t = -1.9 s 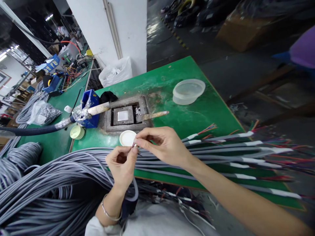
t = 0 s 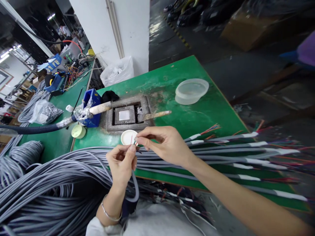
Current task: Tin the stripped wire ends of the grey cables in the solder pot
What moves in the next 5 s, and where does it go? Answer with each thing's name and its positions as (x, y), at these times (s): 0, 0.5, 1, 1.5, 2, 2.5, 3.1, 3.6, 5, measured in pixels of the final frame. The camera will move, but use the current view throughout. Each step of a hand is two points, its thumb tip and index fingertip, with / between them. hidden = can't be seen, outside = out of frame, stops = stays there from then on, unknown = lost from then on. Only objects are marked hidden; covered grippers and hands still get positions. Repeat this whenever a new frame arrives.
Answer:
grey cable with stripped wire ends: (136, 185) (134, 185) (135, 186) (133, 187) (118, 178) (116, 166) (111, 155) hidden (126, 169)
left hand: (135, 145)/(134, 151) (128, 145)/(130, 149) (129, 147)/(129, 153) (131, 148)/(130, 154) (129, 143)/(124, 147) (128, 138)/(126, 141) (122, 126)/(120, 129) unknown
right hand: (135, 139)/(134, 143) (137, 139)/(135, 142) (134, 141)/(134, 145) (138, 136)/(137, 142) (143, 127)/(142, 132) (144, 126)/(143, 133) (149, 118)/(147, 125) (162, 109)/(160, 117) (149, 121)/(145, 123)

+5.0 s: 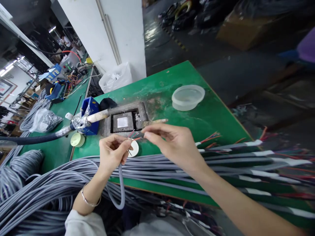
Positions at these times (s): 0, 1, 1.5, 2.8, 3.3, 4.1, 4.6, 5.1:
grey cable with stripped wire ends: (122, 185) (132, 183) (130, 191) (130, 194) (127, 189) (111, 181) (118, 150) (121, 148)
left hand: (133, 138)/(130, 147) (131, 151)/(131, 150) (135, 153)/(138, 158) (140, 157)/(141, 166) (126, 150)/(125, 154) (121, 145)/(120, 148) (119, 123)/(121, 125) (121, 122)/(122, 121)
right hand: (144, 133)/(141, 135) (133, 143)/(129, 144) (132, 149)/(130, 149) (134, 154)/(132, 157) (134, 144)/(134, 149) (143, 134)/(142, 139) (149, 129)/(147, 135) (151, 128)/(149, 135)

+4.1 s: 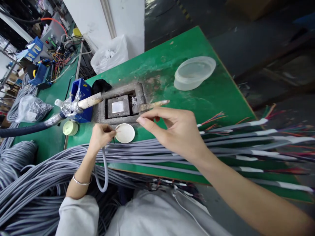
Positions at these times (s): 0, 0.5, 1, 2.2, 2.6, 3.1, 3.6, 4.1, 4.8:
grey cable with stripped wire ends: (106, 168) (112, 137) (116, 135) (123, 173) (123, 172) (130, 171) (129, 177) stops
left hand: (116, 131)/(114, 135) (113, 108)/(115, 110) (115, 107)/(117, 106) (120, 134)/(118, 134) (121, 136)/(121, 135) (119, 132)/(124, 141) (130, 143)/(133, 151) (131, 144)/(132, 152) (127, 144)/(128, 153)
right hand: (140, 118)/(138, 124) (146, 112)/(145, 119) (149, 111)/(147, 119) (123, 140)/(119, 132) (125, 137)/(122, 135) (131, 131)/(130, 139) (131, 135)/(130, 142) (130, 135)/(130, 142) (134, 127)/(127, 127)

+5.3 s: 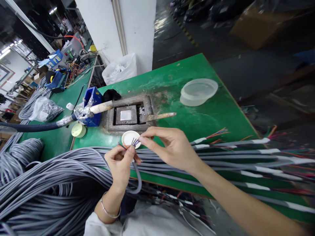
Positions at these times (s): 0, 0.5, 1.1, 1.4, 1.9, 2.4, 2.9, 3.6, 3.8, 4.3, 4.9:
grey cable with stripped wire ends: (138, 175) (140, 175) (136, 178) (136, 180) (141, 176) (136, 180) (133, 181) (135, 179) (135, 180) (132, 182) (127, 183)
left hand: (134, 146)/(133, 157) (132, 143)/(129, 146) (135, 142)/(131, 150) (137, 146)/(133, 155) (140, 147)/(137, 153) (135, 148)/(130, 158) (131, 147)/(127, 158) (129, 143)/(127, 151) (131, 144)/(129, 154) (132, 146)/(125, 159) (130, 146)/(123, 159)
right hand: (139, 138)/(138, 143) (139, 136)/(139, 141) (155, 129)/(146, 134) (156, 130)/(143, 136) (139, 139)/(141, 145) (146, 136)/(148, 141) (147, 137)/(148, 141) (147, 135)/(148, 141) (144, 140)/(141, 142) (144, 145)/(140, 148) (144, 143)/(138, 146)

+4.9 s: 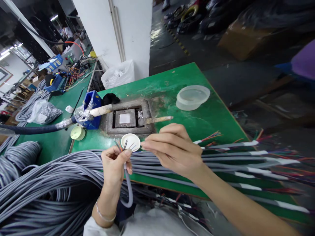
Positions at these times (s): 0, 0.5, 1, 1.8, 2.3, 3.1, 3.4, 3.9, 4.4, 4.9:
grey cable with stripped wire ends: (129, 185) (129, 185) (130, 188) (131, 188) (126, 180) (119, 167) (124, 144) (127, 140) (129, 141) (130, 164)
left hand: (131, 148)/(124, 161) (131, 150)/(123, 163) (133, 152)/(125, 165) (130, 154)/(123, 168) (133, 145)/(125, 153) (126, 135)/(123, 138) (124, 118)/(125, 121) (126, 115)/(127, 116) (131, 114)/(130, 117) (141, 129)/(132, 138)
right hand: (145, 145)/(140, 148) (148, 138)/(150, 145) (146, 150)/(139, 153) (138, 152)/(140, 153) (151, 128)/(154, 136) (160, 121)/(163, 132) (167, 115)/(169, 129) (172, 113)/(172, 127) (175, 113)/(178, 125) (167, 116)/(168, 127)

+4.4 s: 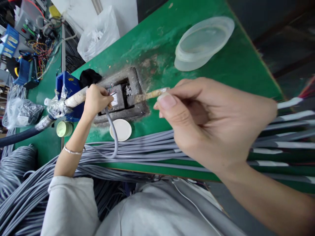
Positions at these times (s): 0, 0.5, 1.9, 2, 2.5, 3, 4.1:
grey cable with stripped wire ends: (115, 133) (106, 182) hidden hidden hidden hidden hidden
grey cable with stripped wire ends: hidden hidden (255, 185) (234, 190) outside (128, 222) (133, 202)
left hand: (111, 99)/(110, 104) (112, 132)/(106, 144) (220, 191)/(217, 195) (215, 207)/(209, 211) (194, 231)/(180, 201) (108, 179)/(109, 175) (130, 167)/(125, 160)
right hand: (158, 98)/(163, 119) (146, 105)/(150, 121) unknown

